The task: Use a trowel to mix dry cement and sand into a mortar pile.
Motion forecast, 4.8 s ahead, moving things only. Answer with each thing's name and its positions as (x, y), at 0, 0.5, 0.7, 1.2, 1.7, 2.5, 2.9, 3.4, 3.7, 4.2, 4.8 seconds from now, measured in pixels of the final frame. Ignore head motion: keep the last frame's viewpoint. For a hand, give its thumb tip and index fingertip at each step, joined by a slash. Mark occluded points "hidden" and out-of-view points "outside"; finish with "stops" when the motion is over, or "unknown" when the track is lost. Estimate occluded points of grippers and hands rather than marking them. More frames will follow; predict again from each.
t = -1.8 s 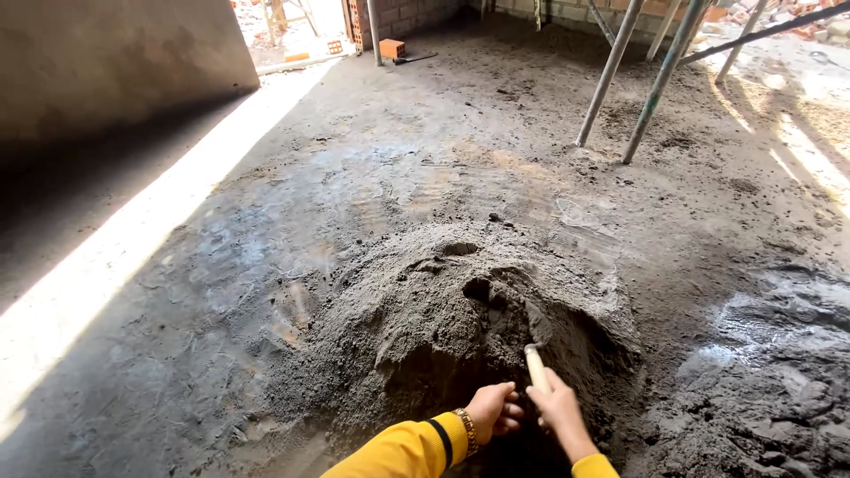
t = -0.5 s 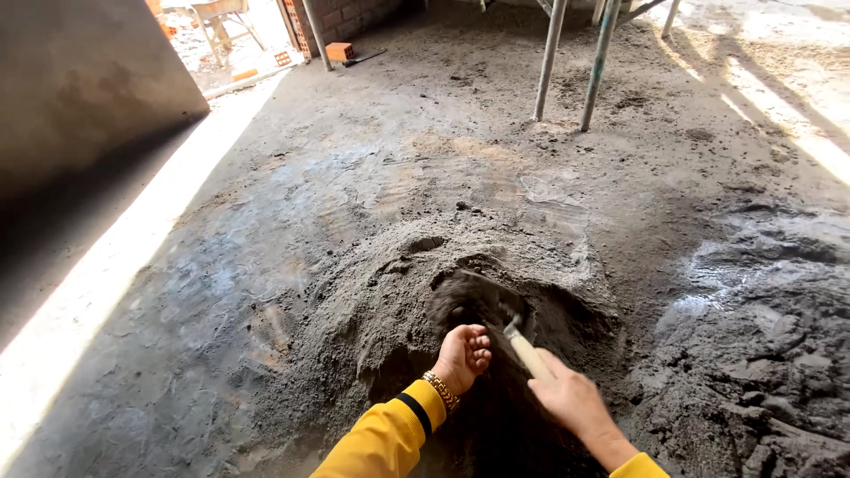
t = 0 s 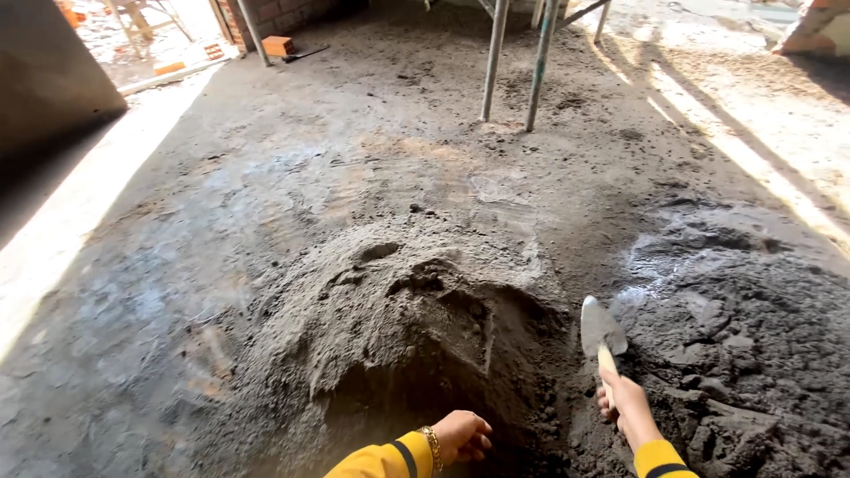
wooden-handled trowel: (603, 347) (568, 317) (551, 311) (499, 268) (580, 333) (512, 303) (572, 378) (500, 334) (509, 314) (539, 397) (482, 332)
left hand: (483, 428)/(491, 431) (481, 408)/(492, 409) (475, 409)/(486, 410) (497, 420)/(507, 422) (502, 431)/(503, 432) (509, 429)/(523, 428) (518, 443)/(527, 446) (493, 378)/(514, 409) (490, 356)/(514, 358) (515, 415)/(518, 420) (507, 354)/(515, 356)
right hand: (603, 370)/(600, 381) (560, 335)/(561, 331) (547, 331)/(548, 327) (516, 312)/(507, 280) (567, 356)/(569, 353) (541, 354)/(537, 318) (561, 407)/(563, 405) (506, 386)/(504, 367) (525, 383)/(528, 341) (529, 425)/(529, 432) (508, 385)/(506, 357)

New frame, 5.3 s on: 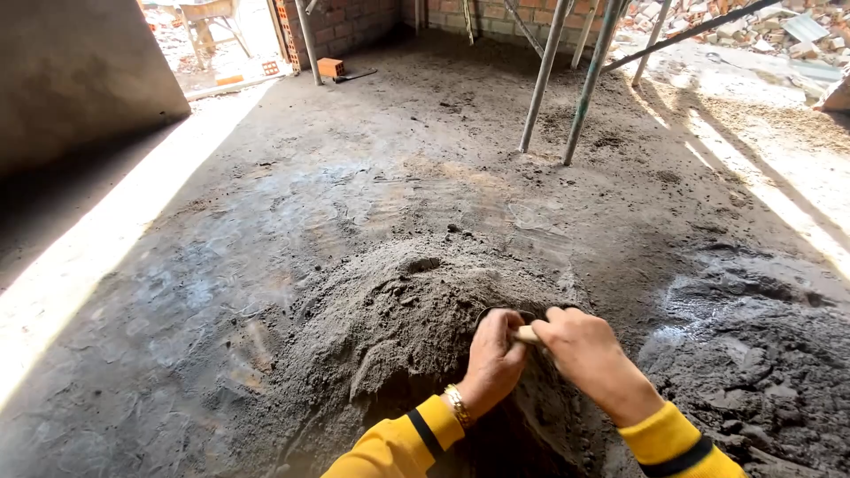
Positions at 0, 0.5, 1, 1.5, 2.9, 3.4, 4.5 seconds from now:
wooden-handled trowel: (518, 332) (490, 321) (530, 309) (504, 333) (500, 354) (499, 357) (530, 363)
left hand: (521, 336)/(521, 326) (500, 340)/(500, 344) (545, 315)/(555, 295) (514, 346)/(513, 340) (452, 346)/(453, 328) (455, 351)/(457, 338) (515, 374)/(517, 405)
right hand: (544, 335)/(553, 336) (479, 317)/(484, 295) (550, 314)/(560, 260) (509, 351)/(514, 332) (527, 397)/(529, 369) (511, 398)/(509, 382) (536, 404)/(545, 381)

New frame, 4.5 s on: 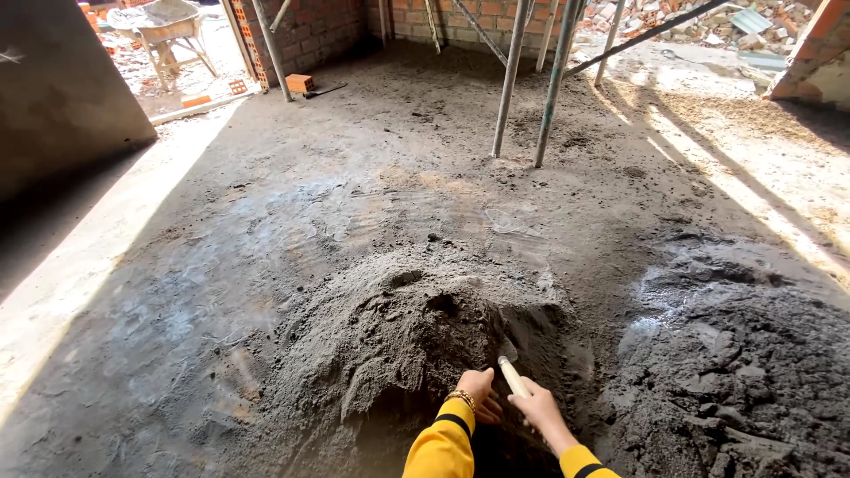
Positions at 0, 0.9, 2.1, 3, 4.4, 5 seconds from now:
wooden-handled trowel: (505, 360) (547, 336) (571, 355) (513, 352) (599, 358) (591, 361)
left hand: (491, 372)/(495, 402) (490, 354)/(495, 352) (480, 346)/(483, 350) (497, 351)/(507, 383) (504, 363)/(514, 368) (547, 384)/(554, 388)
right hand: (512, 399)/(520, 376) (572, 376)/(575, 348) (593, 390)/(590, 364) (533, 403)/(529, 383) (606, 396)/(616, 376) (610, 394)/(613, 370)

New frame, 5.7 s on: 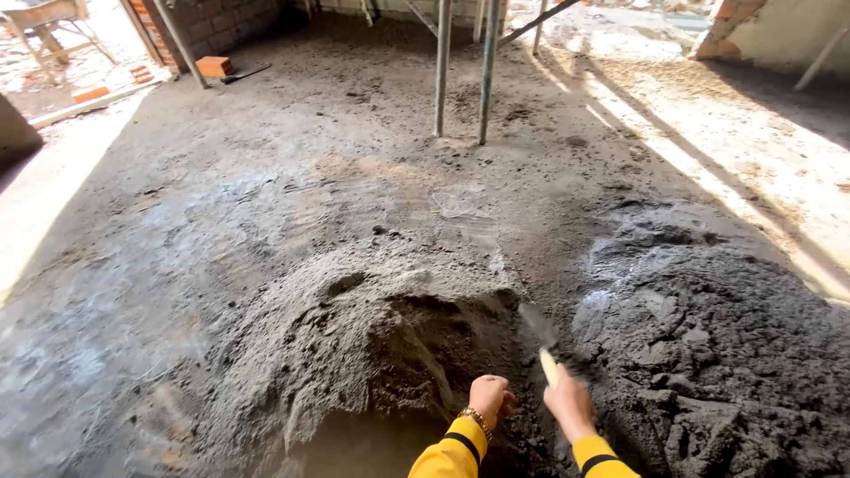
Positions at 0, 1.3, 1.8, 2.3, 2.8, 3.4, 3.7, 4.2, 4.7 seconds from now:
wooden-handled trowel: (545, 347) (425, 340) (400, 375) (428, 353) (421, 368) (440, 358) (440, 327) (390, 349) (449, 337)
left hand: (502, 384)/(509, 382) (463, 367)/(471, 371) (463, 384)/(472, 389) (462, 372)/(468, 375) (469, 383)/(477, 390) (451, 359)/(465, 370) (462, 324)/(475, 336) (407, 344)/(418, 357) (471, 345)/(479, 347)
right hand: (557, 388)/(559, 363) (449, 366)/(451, 345) (432, 396)/(427, 388) (457, 375)/(455, 364) (470, 380)/(450, 369) (472, 370)/(467, 379) (468, 354)/(471, 340) (417, 370)/(417, 366) (470, 374)/(479, 356)

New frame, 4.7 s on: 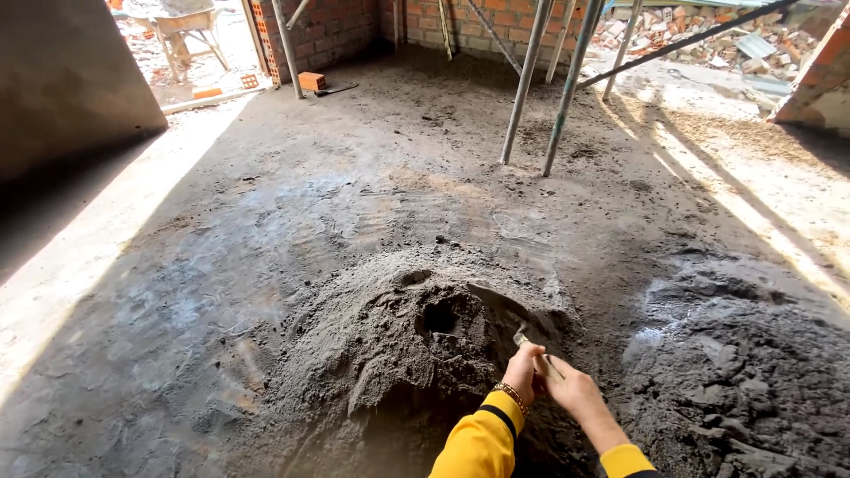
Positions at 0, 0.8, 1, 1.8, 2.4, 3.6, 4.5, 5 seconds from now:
wooden-handled trowel: (519, 335) (485, 340) (511, 318) (461, 341) (504, 374) (602, 383) (606, 365) (593, 327)
left hand: (537, 347)/(543, 352) (503, 348)/(512, 362) (521, 335)/(527, 364) (481, 330)/(489, 352) (425, 339)/(447, 357) (543, 354)/(548, 377) (549, 371)/(555, 390) (610, 370)/(599, 365)
right hand: (538, 369)/(545, 357) (521, 377)/(523, 373) (538, 364)/(530, 339) (494, 409)/(491, 383) (529, 423)/(521, 395) (605, 426)/(603, 417) (597, 401)/(604, 389) (587, 383)/(591, 381)

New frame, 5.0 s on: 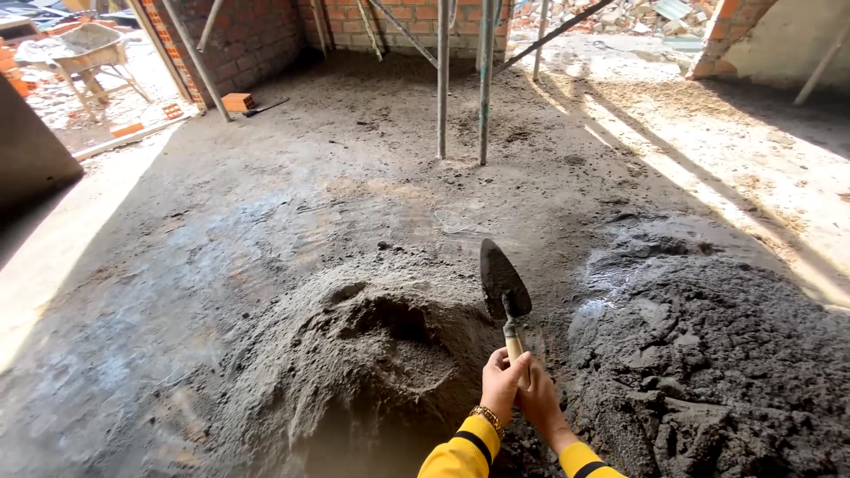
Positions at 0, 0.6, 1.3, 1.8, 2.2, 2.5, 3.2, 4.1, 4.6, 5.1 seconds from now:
wooden-handled trowel: (509, 316) (485, 325) (391, 340) (444, 380) (390, 341) (421, 305) (432, 367) (456, 364) (406, 349) (462, 382)
left hand: (526, 356)/(520, 352) (470, 357)/(472, 355) (420, 337)/(428, 338) (431, 351)/(435, 354) (413, 344)/(417, 360) (377, 345)/(390, 363) (380, 348)/(393, 363) (378, 348)/(395, 362) (380, 348)/(392, 361) (420, 345)/(426, 347)
right hand: (508, 372)/(514, 369) (486, 370)/(492, 365) (437, 397)/(440, 401) (454, 406)/(446, 392) (422, 379)/(419, 393) (446, 353)/(442, 324) (447, 404)/(441, 396) (471, 403)/(469, 373) (434, 397)/(428, 359) (478, 421)/(470, 394)

